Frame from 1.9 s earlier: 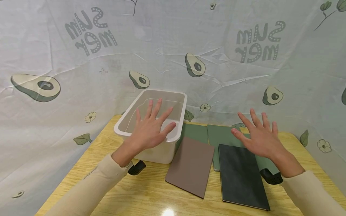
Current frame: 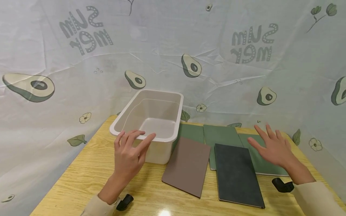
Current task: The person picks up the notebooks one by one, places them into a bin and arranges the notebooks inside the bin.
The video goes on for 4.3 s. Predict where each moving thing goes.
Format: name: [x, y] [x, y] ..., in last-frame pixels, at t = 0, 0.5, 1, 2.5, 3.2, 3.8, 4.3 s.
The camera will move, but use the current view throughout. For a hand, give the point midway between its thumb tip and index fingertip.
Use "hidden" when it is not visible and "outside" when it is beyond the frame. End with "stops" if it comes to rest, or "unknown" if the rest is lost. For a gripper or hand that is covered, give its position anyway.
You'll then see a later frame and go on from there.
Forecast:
black notebook: [237, 173] [237, 173] [237, 173] [236, 173] [231, 174] [230, 171] [231, 169]
right hand: [248, 132] [250, 147] [250, 152] [250, 151] [243, 154] [241, 157] [243, 154]

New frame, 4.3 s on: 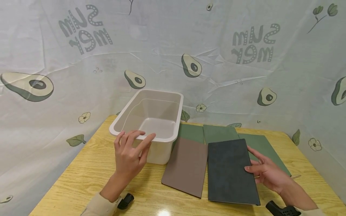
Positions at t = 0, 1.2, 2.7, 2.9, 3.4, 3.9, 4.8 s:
black notebook: [231, 170] [229, 127] [208, 94] [205, 95] [190, 95] [172, 94] [154, 101]
right hand: [243, 155] [247, 119] [225, 87] [222, 87] [205, 87] [186, 86] [167, 92]

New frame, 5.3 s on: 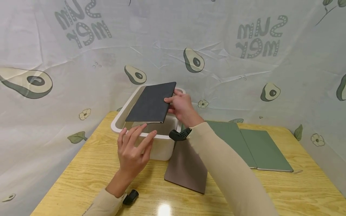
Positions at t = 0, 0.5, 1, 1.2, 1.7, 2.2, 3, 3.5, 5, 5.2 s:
black notebook: [152, 103] [152, 109] [154, 116] [154, 122] [162, 126] stops
right hand: [164, 93] [162, 98] [160, 107] [158, 112] [152, 104] [153, 100] [161, 100] [170, 105] [210, 121] [218, 124]

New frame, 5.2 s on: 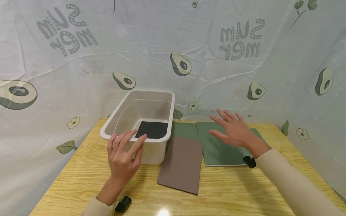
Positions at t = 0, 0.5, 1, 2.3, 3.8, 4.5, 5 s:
green notebook: [256, 133] [256, 133] [256, 133] [256, 133] [254, 145] [255, 146] [257, 147]
right hand: [207, 124] [227, 130] [238, 142] [251, 148] [267, 143] [270, 147] [272, 145]

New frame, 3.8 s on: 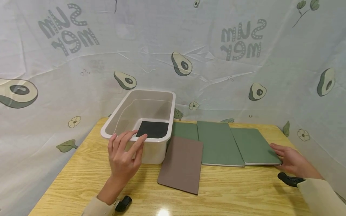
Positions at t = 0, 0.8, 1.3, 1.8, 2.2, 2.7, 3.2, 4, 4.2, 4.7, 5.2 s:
green notebook: [254, 146] [255, 144] [255, 142] [256, 135] [252, 123] [243, 116] [233, 112] [217, 106] [212, 102] [195, 98] [183, 95]
right hand: [268, 144] [271, 148] [273, 146] [273, 139] [269, 126] [261, 119] [250, 115] [235, 108] [230, 105] [215, 102] [201, 99]

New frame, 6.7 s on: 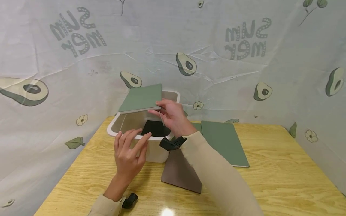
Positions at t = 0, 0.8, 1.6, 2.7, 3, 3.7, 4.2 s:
green notebook: [142, 98] [144, 104] [147, 116] [152, 128] stops
right hand: [153, 100] [154, 106] [155, 113] [150, 108] [152, 109] [157, 117] unknown

